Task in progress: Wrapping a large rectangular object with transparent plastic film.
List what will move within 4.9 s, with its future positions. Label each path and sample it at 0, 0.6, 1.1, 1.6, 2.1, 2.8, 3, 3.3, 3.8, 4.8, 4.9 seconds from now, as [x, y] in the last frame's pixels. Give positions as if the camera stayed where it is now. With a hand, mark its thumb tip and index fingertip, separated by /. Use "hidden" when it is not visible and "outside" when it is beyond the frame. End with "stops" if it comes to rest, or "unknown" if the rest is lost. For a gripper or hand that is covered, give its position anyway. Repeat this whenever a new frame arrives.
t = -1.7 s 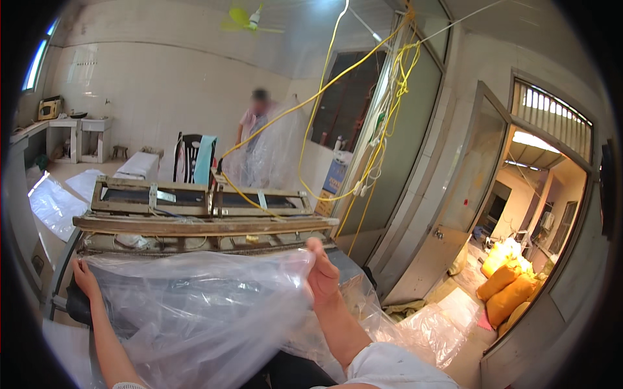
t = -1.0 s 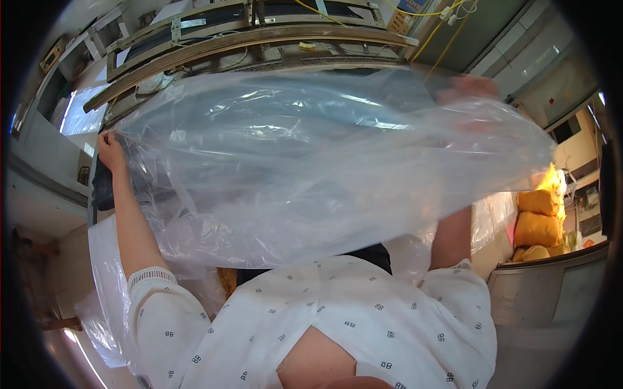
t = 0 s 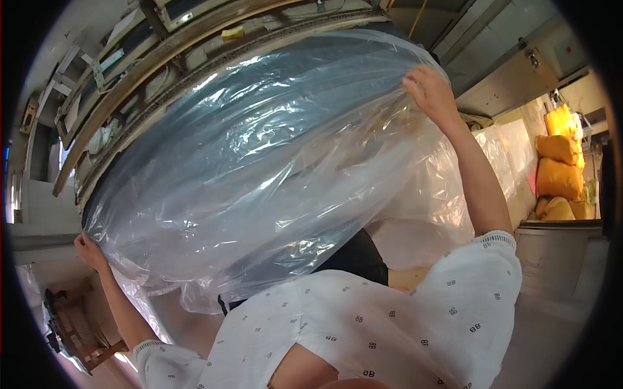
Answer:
large transparent plastic film: [273, 170] [266, 167] [277, 183] [273, 187] [270, 194] [221, 185] [220, 173] [221, 172] [213, 178] [198, 194] [197, 195]
long wooden heat sealer press bar: [173, 46] [173, 46] [173, 46] [173, 46] [173, 46] [173, 46] [173, 46] [173, 46] [184, 72] [170, 51] [170, 51]
left hand: [82, 233]/[81, 235] [83, 236]/[82, 238] [81, 237]/[80, 238] [72, 247]/[73, 245] [79, 293]/[79, 288] [86, 185]/[88, 184] [88, 176]/[90, 176] [89, 174]/[88, 178] [85, 190]/[83, 193] [77, 235]/[82, 236] [80, 239]/[84, 242]
right hand: [407, 94]/[405, 68] [370, 52]/[378, 51] [380, 69]/[381, 67] [365, 71]/[370, 71] [356, 64]/[357, 61] [383, 15]/[384, 13] [377, 13]/[380, 12] [374, 10]/[381, 10] [386, 4]/[390, 11] [411, 41]/[418, 47] [410, 41]/[418, 47]

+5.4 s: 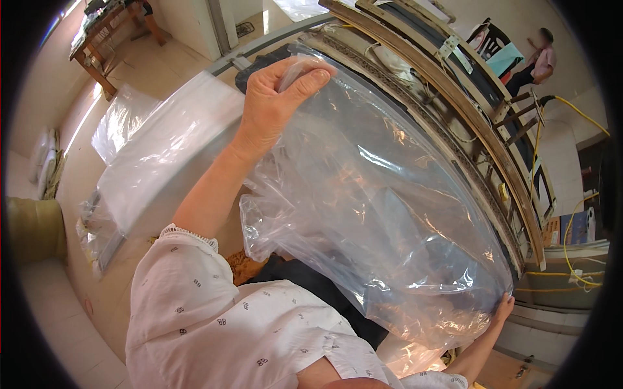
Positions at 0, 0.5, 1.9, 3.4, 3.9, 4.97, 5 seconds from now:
large transparent plastic film: [370, 204] [399, 236] [376, 331] [352, 217] [423, 242] [392, 272] [391, 272]
left hand: [324, 77]/[329, 73] outside [303, 56]/[297, 49] [305, 39]/[292, 37] [335, 54]/[328, 50] [251, 38]/[242, 39] [251, 39]/[242, 40]
right hand: [506, 293]/[504, 299] [495, 273]/[493, 277] outside [351, 291]/[355, 280] [458, 346]/[475, 343] [488, 304]/[500, 301] [491, 302]/[502, 299]

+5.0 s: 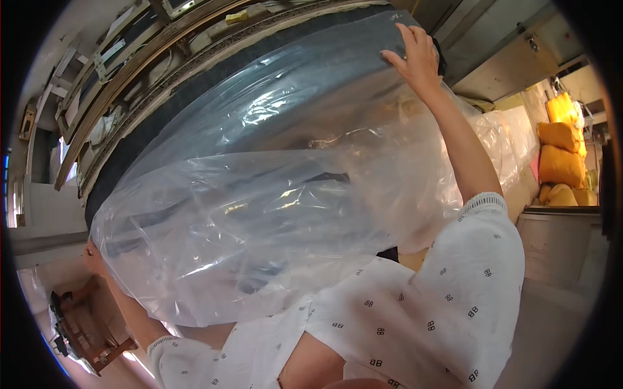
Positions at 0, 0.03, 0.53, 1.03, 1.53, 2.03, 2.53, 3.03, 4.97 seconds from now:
large transparent plastic film: [273, 185] [273, 184] [283, 185] [265, 174] [270, 188] [243, 172] [248, 152] [254, 145] [326, 148]
long wooden heat sealer press bar: [170, 34] [170, 34] [170, 34] [170, 34] [170, 34] [170, 34] [170, 34] [183, 46] [172, 35]
left hand: [84, 240]/[86, 244] [85, 239]/[87, 243] [89, 231]/[89, 232] [84, 248]/[82, 250] [103, 298]/[101, 293] [76, 223]/[77, 222] [78, 190]/[79, 191] [74, 206]/[76, 210] [96, 231]/[100, 237]
right hand: [391, 57]/[396, 39] [390, 53]/[393, 36] [399, 96]/[402, 82] [369, 24]/[372, 23] [367, 30]/[362, 25] outside outside outside [502, 8]/[499, 3]

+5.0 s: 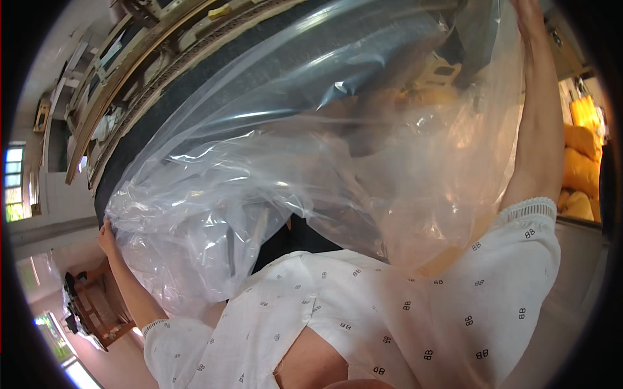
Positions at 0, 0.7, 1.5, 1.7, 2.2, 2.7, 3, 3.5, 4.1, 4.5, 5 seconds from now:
large transparent plastic film: [302, 146] [246, 177] [221, 184] [225, 190] [271, 172] [253, 162] [244, 162] [247, 183] [231, 158] [228, 144] [227, 132]
long wooden heat sealer press bar: [161, 32] [161, 32] [161, 32] [161, 32] [161, 32] [161, 32] [161, 32] [161, 32] [161, 32] [161, 32] [155, 50]
left hand: [106, 217]/[110, 223] [108, 177]/[109, 181] [103, 178]/[105, 183] [107, 171]/[108, 171] [110, 198]/[112, 197] [111, 200]/[114, 200] [106, 212]/[107, 209] [116, 293]/[116, 288] [95, 195]/[98, 193] [93, 169]/[96, 169] [90, 181]/[94, 181]
right hand: outside [423, 5]/[434, 3] [380, 64]/[368, 43] [550, 102]/[535, 76] [436, 121]/[445, 120] [380, 36]/[391, 30] [362, 10]/[368, 12] [317, 21]/[326, 18] outside outside outside

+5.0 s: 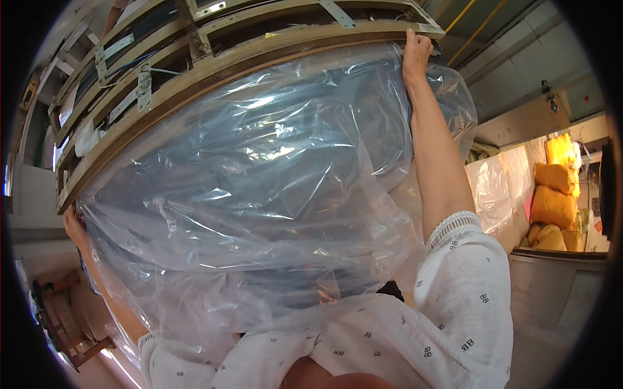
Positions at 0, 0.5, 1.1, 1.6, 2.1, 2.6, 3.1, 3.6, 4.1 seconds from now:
large transparent plastic film: [258, 190] [239, 220] [249, 283] [344, 300] [372, 283] [365, 271] [278, 290] [324, 201] [316, 192]
long wooden heat sealer press bar: [209, 73] [194, 43] stops
left hand: [68, 206]/[72, 206] [41, 259]/[43, 250] [99, 351]/[93, 348] [404, 172]/[430, 168] [400, 161]/[431, 152] [352, 149]/[356, 137] [50, 254]/[47, 243] [76, 244]/[74, 246] [78, 265]/[78, 270]
right hand: [409, 30]/[412, 39] [399, 47]/[391, 51] [332, 159]/[329, 141] [390, 190]/[396, 164] [423, 203]/[423, 172] [436, 148]/[438, 148] [419, 220]/[418, 212] [530, 95]/[533, 92] [475, 117]/[475, 115]

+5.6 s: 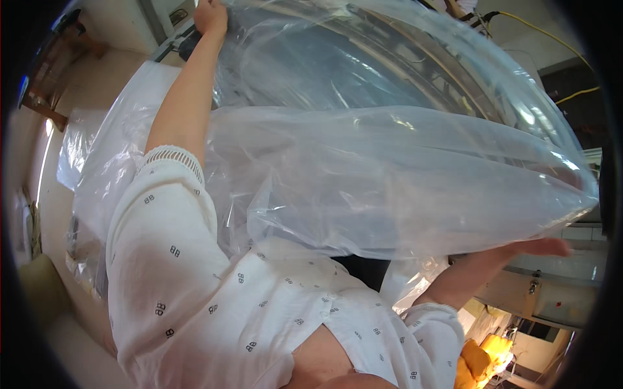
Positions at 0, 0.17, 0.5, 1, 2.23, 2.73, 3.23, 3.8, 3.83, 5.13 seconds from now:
large transparent plastic film: [370, 156] [349, 142] [397, 175] [432, 234] [383, 181] [374, 181] [373, 176] [347, 148] [347, 146] [344, 132]
left hand: [212, 0]/[208, 1] [202, 5]/[200, 7] outside [233, 3]/[230, 2] [176, 17]/[173, 14] [114, 29]/[115, 27] [116, 36]/[119, 34] [252, 0]/[250, 0] outside outside/[249, 1]
right hand: [530, 192]/[538, 158] [395, 134]/[439, 89] [576, 270]/[582, 262] [542, 353]/[543, 356] [492, 186]/[493, 192] [471, 165]/[474, 165] [506, 154]/[505, 149] [499, 171]/[499, 171] [499, 170]/[499, 170] [519, 185]/[510, 181]

